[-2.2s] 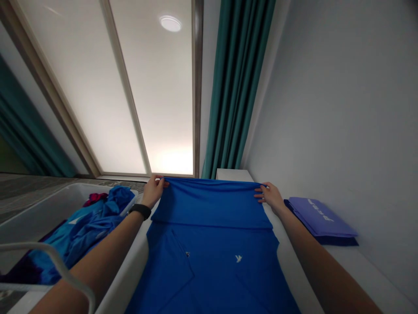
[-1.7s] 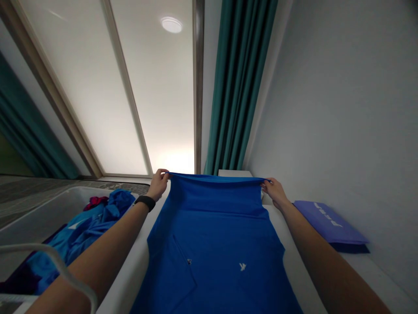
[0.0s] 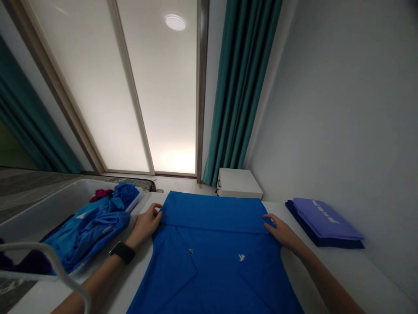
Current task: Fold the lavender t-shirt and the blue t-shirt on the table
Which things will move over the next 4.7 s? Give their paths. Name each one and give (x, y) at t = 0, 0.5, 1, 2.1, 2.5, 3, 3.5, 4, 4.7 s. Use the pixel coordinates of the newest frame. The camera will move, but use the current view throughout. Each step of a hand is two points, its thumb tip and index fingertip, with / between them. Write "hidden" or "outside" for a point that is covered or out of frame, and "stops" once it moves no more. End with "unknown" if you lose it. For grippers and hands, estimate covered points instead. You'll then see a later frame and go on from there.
blue t-shirt: (216, 253) (215, 255) (218, 260) (212, 265) (213, 266) (213, 266) (213, 266) (212, 270) (215, 265)
left hand: (162, 212)/(162, 209) (162, 215)/(162, 211) (186, 238)/(187, 219) (181, 253)/(184, 231) (163, 236)/(168, 222) (146, 227)/(153, 222) (148, 231)/(157, 223) (148, 229)/(157, 223) (147, 225)/(154, 215)
right hand: (266, 224)/(263, 218) (266, 224)/(263, 218) (246, 241)/(249, 224) (242, 251)/(245, 231) (263, 242)/(258, 231) (262, 244)/(259, 233) (262, 244)/(259, 233) (205, 247)/(198, 238) (163, 219)/(161, 218)

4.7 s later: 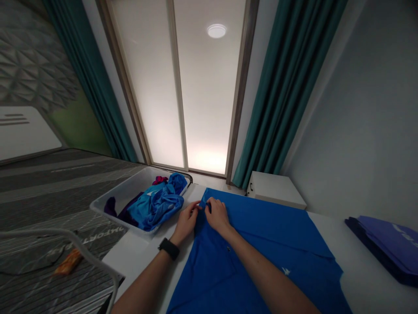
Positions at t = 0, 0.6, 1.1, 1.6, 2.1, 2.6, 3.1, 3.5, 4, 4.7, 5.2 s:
blue t-shirt: (256, 260) (256, 254) (256, 252) (256, 256) (256, 256) (256, 255) (256, 256) (255, 256) (256, 255) (254, 256) (248, 254)
left hand: (197, 208)/(201, 202) (209, 184)/(210, 185) unknown
right hand: (208, 206)/(206, 205) (223, 192)/(222, 194) (210, 210)/(207, 209) (208, 215)/(202, 211) (206, 217)/(202, 209) (204, 220)/(200, 213) (205, 219)/(199, 213) (205, 221)/(197, 213) (207, 218)/(200, 213) (246, 213)/(241, 216) (319, 229)/(308, 225)

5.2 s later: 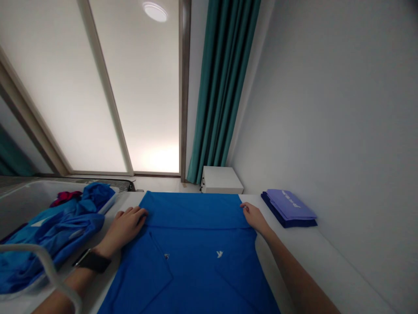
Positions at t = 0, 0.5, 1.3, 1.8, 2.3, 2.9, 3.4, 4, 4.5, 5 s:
blue t-shirt: (193, 253) (192, 250) (190, 240) (189, 240) (190, 239) (191, 239) (191, 237) (193, 242) stops
left hand: (145, 217)/(147, 217) (144, 217)/(146, 217) (239, 214)/(237, 208) (242, 215)/(238, 205) (242, 215)/(237, 205) (242, 216)/(236, 205) (242, 216)/(236, 205) (240, 217)/(235, 205) (220, 208)/(216, 196) (168, 203)/(166, 195)
right hand: (246, 209)/(240, 208) (238, 195)/(237, 198) (236, 195)/(235, 199) (238, 193)/(237, 196) (236, 195)/(238, 202) (238, 198)/(238, 197) (243, 205)/(243, 201) (236, 205)/(235, 197) (232, 205)/(232, 195) (212, 205)/(216, 195)

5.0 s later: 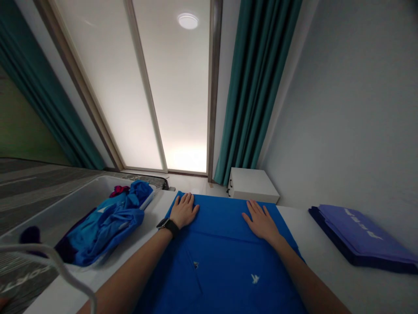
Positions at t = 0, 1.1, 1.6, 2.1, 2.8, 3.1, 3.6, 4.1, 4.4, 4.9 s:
left hand: (198, 206)/(195, 197) (178, 191)/(176, 195) (177, 190)/(175, 196) (176, 196)/(174, 202) (193, 207)/(191, 196) (190, 206)/(185, 195) (218, 211)/(219, 199) (223, 212)/(222, 200) (224, 212)/(222, 200) (191, 205)/(188, 195)

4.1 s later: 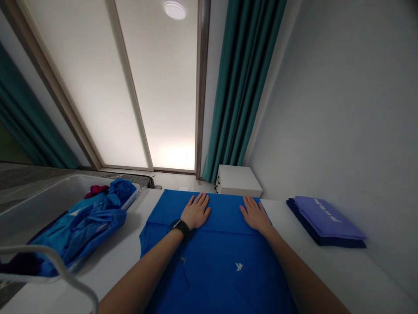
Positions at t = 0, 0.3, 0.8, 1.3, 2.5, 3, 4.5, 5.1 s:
blue t-shirt: (211, 255) (211, 255) (211, 255) (211, 255) (210, 255) (211, 254) (210, 251) (212, 246)
left hand: (211, 207)/(209, 196) (211, 207)/(209, 196) (178, 202)/(175, 193) (176, 202)/(172, 193) unknown
right hand: (241, 207)/(245, 198) (245, 207)/(249, 197) (245, 208)/(248, 198) (251, 204)/(251, 196) (260, 197)/(260, 199) (259, 197)/(258, 196) (258, 198)/(257, 201) (262, 190)/(260, 190)

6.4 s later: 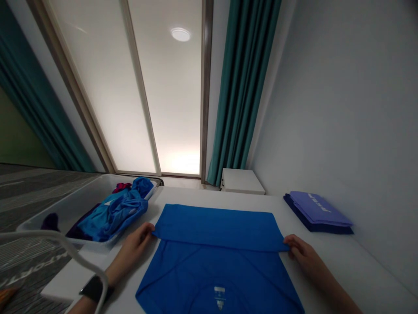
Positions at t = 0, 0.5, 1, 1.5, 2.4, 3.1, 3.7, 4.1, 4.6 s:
blue t-shirt: (219, 258) (217, 260) (216, 261) (216, 262) (217, 260) (218, 245) stops
left hand: (154, 231)/(154, 231) (158, 226)/(158, 224) (156, 229)/(156, 228) (153, 228)/(154, 228) (196, 245)/(199, 225) (198, 229)/(200, 214) (195, 233)/(200, 218) stops
right hand: (288, 242)/(284, 243) (281, 240)/(277, 232) (282, 245)/(277, 243) (282, 245)/(277, 244) (237, 247)/(238, 229) (240, 226)/(239, 214) (275, 226)/(274, 222) (277, 227)/(273, 221) (224, 231)/(218, 226)

